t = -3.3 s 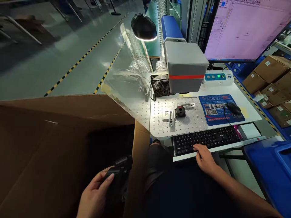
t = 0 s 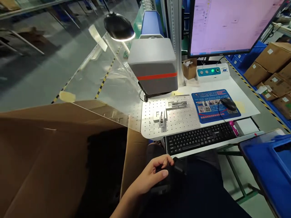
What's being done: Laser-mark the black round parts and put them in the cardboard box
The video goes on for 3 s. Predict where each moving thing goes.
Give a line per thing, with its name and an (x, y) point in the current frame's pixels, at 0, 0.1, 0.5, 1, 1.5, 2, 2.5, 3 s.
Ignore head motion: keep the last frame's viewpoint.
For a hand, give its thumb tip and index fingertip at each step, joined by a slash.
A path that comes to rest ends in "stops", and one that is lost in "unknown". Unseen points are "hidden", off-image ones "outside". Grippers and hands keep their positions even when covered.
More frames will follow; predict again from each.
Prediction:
black round plastic part: (170, 170) (178, 170) (172, 182) (171, 115) (170, 111) stops
black round plastic part: (160, 183) (161, 187) (149, 206) (115, 175) (115, 174) (114, 175) (116, 174) (123, 172)
left hand: (168, 171)/(160, 171) (170, 175)/(162, 174) (159, 198)/(150, 193) (116, 169)/(114, 179) (114, 169)/(113, 178) (113, 169)/(114, 176) (115, 168)/(116, 175) (120, 166)/(120, 173)

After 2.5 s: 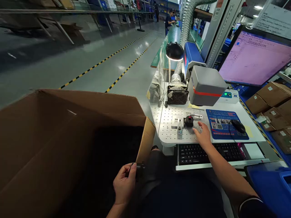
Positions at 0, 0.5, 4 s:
black round plastic part: (135, 170) (137, 171) (196, 178)
left hand: (136, 164)/(133, 172) (139, 163)/(136, 170) (203, 199)/(199, 163)
right hand: (195, 129)/(198, 122) (207, 163)/(201, 159) (220, 186)/(216, 168)

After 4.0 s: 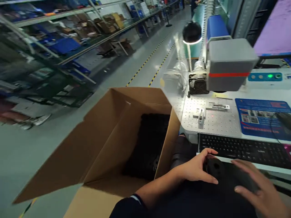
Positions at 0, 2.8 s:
black round plastic part: (215, 167) (211, 110)
left hand: (216, 188)/(217, 154) (158, 153)/(155, 153)
right hand: (240, 184)/(238, 164) (225, 156)/(223, 145)

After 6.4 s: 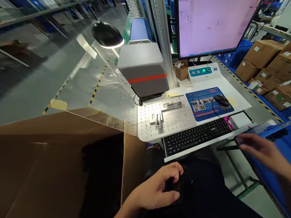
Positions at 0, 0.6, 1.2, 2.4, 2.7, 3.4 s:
black round plastic part: (184, 179) (172, 163) (167, 113) stops
black round plastic part: (171, 190) (124, 208) (122, 184) (126, 178) (126, 177) (129, 175)
left hand: (177, 200)/(172, 186) (125, 207)/(126, 200) (118, 179)/(127, 174) (121, 173)/(125, 169) (121, 173)/(124, 168) (123, 171)/(129, 166)

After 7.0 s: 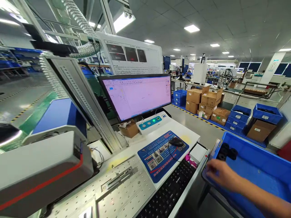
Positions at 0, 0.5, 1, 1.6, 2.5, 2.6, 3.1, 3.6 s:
right hand: (210, 176)/(207, 171) outside unknown

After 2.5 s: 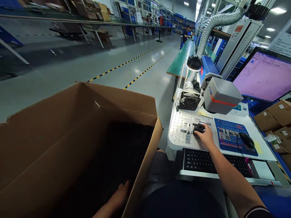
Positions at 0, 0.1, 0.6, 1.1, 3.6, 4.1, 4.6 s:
black round plastic part: (199, 128) (198, 127) (197, 127) (197, 127) outside outside outside
left hand: (131, 193)/(130, 183) (130, 193)/(129, 181) (130, 192)/(127, 178) (129, 191)/(126, 178) unknown
right hand: (196, 131)/(201, 125) (195, 130)/(200, 123) (196, 130)/(202, 123) (196, 131)/(202, 125) outside outside outside

